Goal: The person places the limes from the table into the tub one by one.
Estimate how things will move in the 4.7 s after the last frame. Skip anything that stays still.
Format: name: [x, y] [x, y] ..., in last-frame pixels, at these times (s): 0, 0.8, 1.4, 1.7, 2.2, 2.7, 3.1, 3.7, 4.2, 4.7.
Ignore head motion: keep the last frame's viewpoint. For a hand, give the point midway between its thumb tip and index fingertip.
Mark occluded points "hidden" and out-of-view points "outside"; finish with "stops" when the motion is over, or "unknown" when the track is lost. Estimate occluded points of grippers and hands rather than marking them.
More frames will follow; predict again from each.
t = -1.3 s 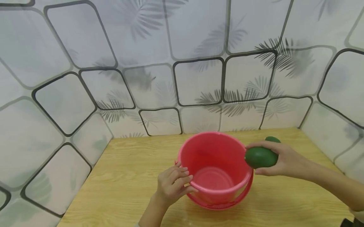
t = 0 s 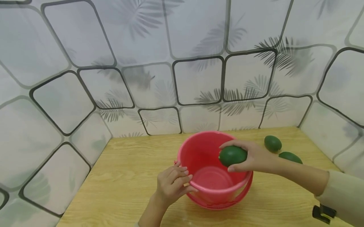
green lime: [233, 156] [207, 177] stops
right hand: [224, 158] [220, 150] [223, 148] [224, 146] [232, 142] [241, 138] [246, 138] [254, 134] [262, 134] [270, 133]

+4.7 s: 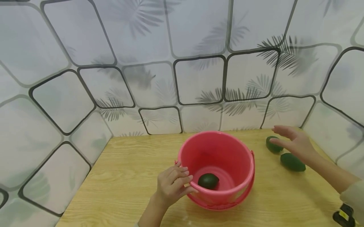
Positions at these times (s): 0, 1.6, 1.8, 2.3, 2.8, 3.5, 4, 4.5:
right hand: [272, 134] [286, 144] [285, 146] [284, 152] [285, 156] stops

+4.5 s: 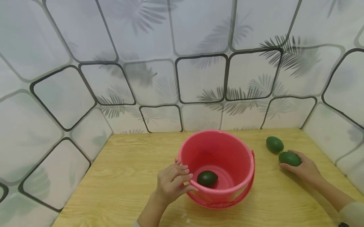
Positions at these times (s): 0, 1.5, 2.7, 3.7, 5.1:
green lime: [290, 159] [283, 153] [285, 151] [279, 149] [243, 146]
right hand: [285, 157] [276, 151] [275, 149] [268, 145] [234, 145]

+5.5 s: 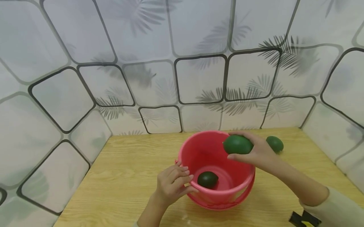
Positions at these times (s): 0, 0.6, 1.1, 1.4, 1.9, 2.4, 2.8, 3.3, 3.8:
green lime: [238, 145] [231, 145] [219, 182] stops
right hand: [228, 144] [223, 145] [227, 141] [229, 140] [231, 139] [233, 138] [237, 136] [241, 135] [245, 134]

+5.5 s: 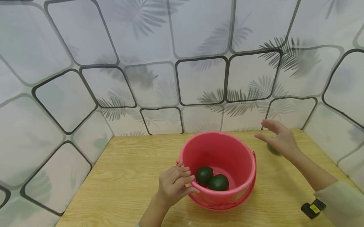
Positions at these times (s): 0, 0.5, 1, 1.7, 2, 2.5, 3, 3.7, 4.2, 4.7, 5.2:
right hand: [258, 128] [265, 126] [269, 126] [272, 129] [272, 131] [271, 134] [273, 138] [271, 141] [270, 142] [272, 142] [273, 142]

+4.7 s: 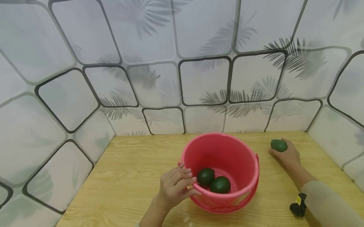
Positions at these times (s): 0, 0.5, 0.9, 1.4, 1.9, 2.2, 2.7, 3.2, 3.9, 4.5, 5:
green lime: [279, 146] [281, 146] [282, 146] [281, 142] [282, 142] [281, 142] [280, 140] [279, 139] [271, 138] [265, 139] [258, 140]
right hand: [275, 144] [277, 144] [278, 145] [277, 141] [277, 141] [277, 140] [275, 139] [273, 138] [264, 137] [257, 138] [249, 139]

